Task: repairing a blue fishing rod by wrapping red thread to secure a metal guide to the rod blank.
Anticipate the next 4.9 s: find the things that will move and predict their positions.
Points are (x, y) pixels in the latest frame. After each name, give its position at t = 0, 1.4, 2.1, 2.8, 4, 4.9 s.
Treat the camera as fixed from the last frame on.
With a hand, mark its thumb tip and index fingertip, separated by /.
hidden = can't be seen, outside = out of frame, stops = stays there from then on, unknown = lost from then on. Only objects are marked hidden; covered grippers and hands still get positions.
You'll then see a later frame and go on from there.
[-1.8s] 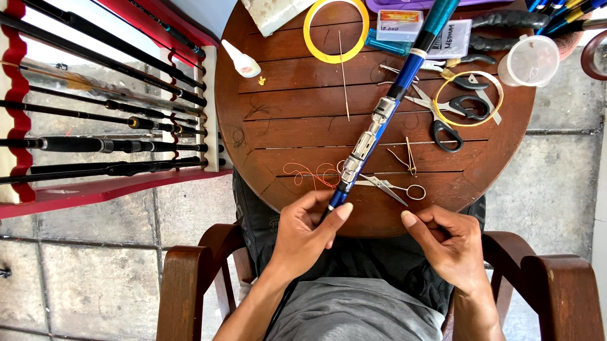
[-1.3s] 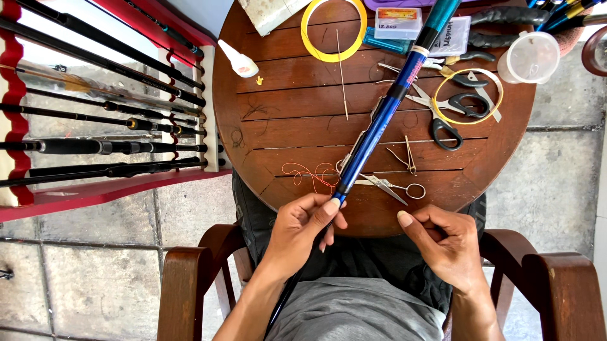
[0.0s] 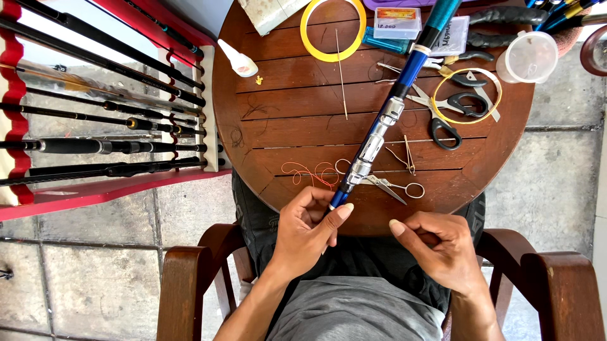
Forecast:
blue fishing rod with metal reel seat: (373, 144) (373, 145) (367, 146) (367, 147) (369, 146) (382, 156)
left hand: (349, 210)/(338, 205) (347, 212)/(343, 212) (349, 215)/(333, 210) (350, 216)/(329, 209) (343, 210)/(343, 210) (361, 223)/(345, 215)
right hand: (393, 224)/(411, 247) (396, 215)/(412, 238) (404, 216)/(414, 236) (399, 216)/(413, 238) (398, 215)/(412, 237) (392, 216)/(406, 236)

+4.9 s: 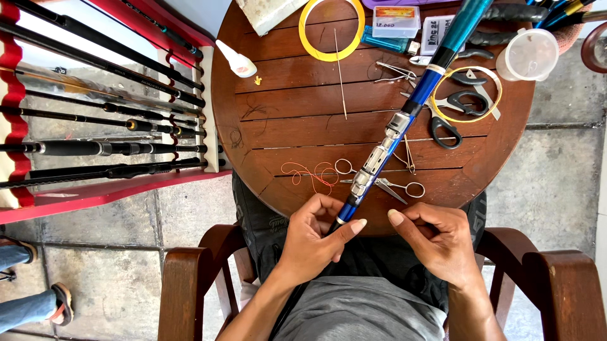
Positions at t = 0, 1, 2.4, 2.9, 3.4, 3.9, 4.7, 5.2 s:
blue fishing rod with metal reel seat: (380, 156) (374, 146) (385, 152) (384, 158) (358, 157) (355, 149) (379, 142) (382, 141)
metal nail clipper: (409, 157) (409, 157) (409, 157) (409, 157) (409, 157) (400, 169) (387, 188) (384, 189)
left hand: (360, 223)/(344, 215) (349, 214)/(345, 208) (348, 211)/(361, 210) (358, 219)/(368, 216) (347, 210)/(332, 240) (344, 202)/(334, 218) (361, 191)/(344, 201) (362, 192)/(346, 202)
right hand: (392, 216)/(405, 236) (392, 215)/(407, 237) (389, 214)/(405, 235) (387, 215)/(410, 239) (379, 217)/(382, 218) (397, 155)/(407, 148) (380, 204)/(405, 182) (373, 208)/(399, 191)

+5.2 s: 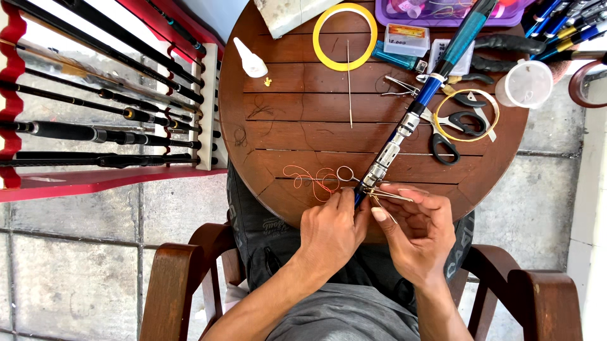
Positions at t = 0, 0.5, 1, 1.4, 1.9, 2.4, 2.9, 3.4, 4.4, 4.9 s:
blue fishing rod with metal reel seat: (390, 150) (389, 150) (389, 150) (384, 151) (415, 180) (376, 155) (353, 147) (370, 149) (366, 148) (362, 148)
metal nail clipper: (391, 196) (391, 197) (390, 195) (416, 174) (418, 172) stops
left hand: (366, 198)/(350, 206) (368, 199)/(350, 206) (366, 197)/(349, 205) (363, 201)/(349, 214) (385, 234)/(368, 252) (357, 208)/(360, 227) (349, 211)/(321, 208) (355, 220)/(339, 208) (339, 210)/(339, 215) (337, 209)/(337, 211)
right hand: (379, 214)/(406, 199) (380, 213)/(407, 197) (387, 207)/(412, 199) (404, 172)/(429, 148) (450, 213)/(366, 185) (400, 229)/(407, 243) (408, 225)/(423, 248) (405, 225)/(419, 248) stops

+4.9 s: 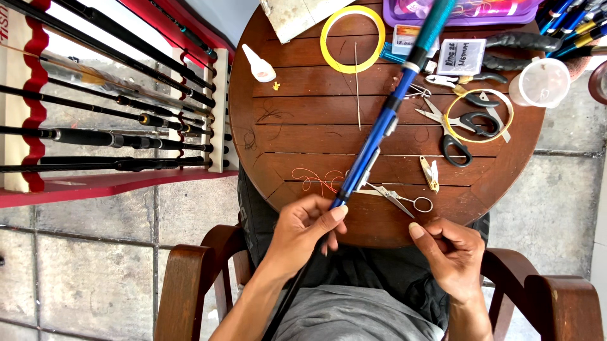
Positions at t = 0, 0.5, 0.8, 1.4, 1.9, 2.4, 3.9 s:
left hand: (343, 213)/(343, 214) (347, 218)/(338, 216) (348, 219)/(347, 218) (351, 218)/(345, 213) (341, 212)/(346, 212) (346, 215)/(353, 221) (357, 215)/(338, 214)

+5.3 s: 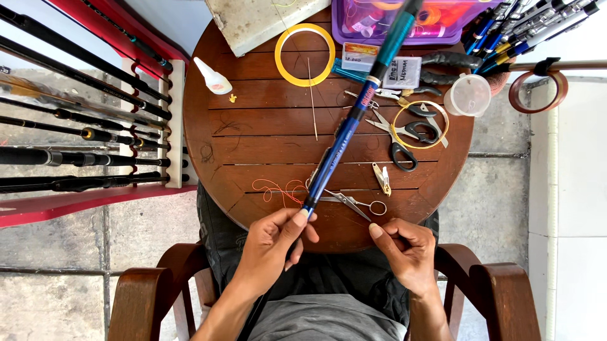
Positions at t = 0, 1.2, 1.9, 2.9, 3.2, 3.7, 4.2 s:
left hand: (306, 218)/(317, 222) (316, 220)/(306, 216) (323, 225)/(309, 219) (315, 218)/(312, 223) (314, 222)/(307, 224) (318, 221)/(308, 224) (318, 221)/(299, 215)

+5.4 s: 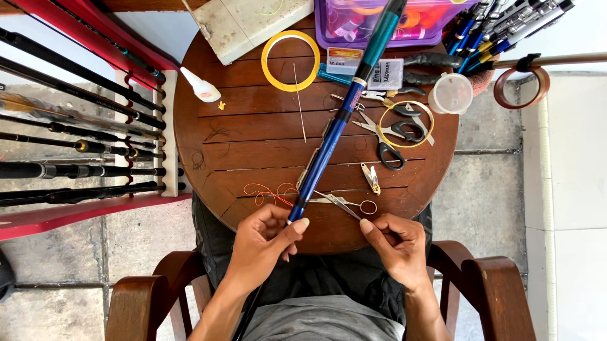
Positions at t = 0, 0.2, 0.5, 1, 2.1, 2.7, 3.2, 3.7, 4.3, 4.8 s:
blue fishing rod with metal reel seat: (320, 161) (324, 162) (334, 167) (324, 162) (317, 159) (315, 158) (328, 168) (318, 158) (329, 165) (323, 162)
left hand: (304, 223)/(299, 223) (299, 219)/(309, 221) (306, 224)/(312, 230) (309, 225)/(295, 224) (303, 222)/(300, 217) (303, 221)/(285, 220) (317, 230)/(300, 227) (308, 225)/(293, 218) (298, 221)/(315, 227) (299, 221)/(303, 224)

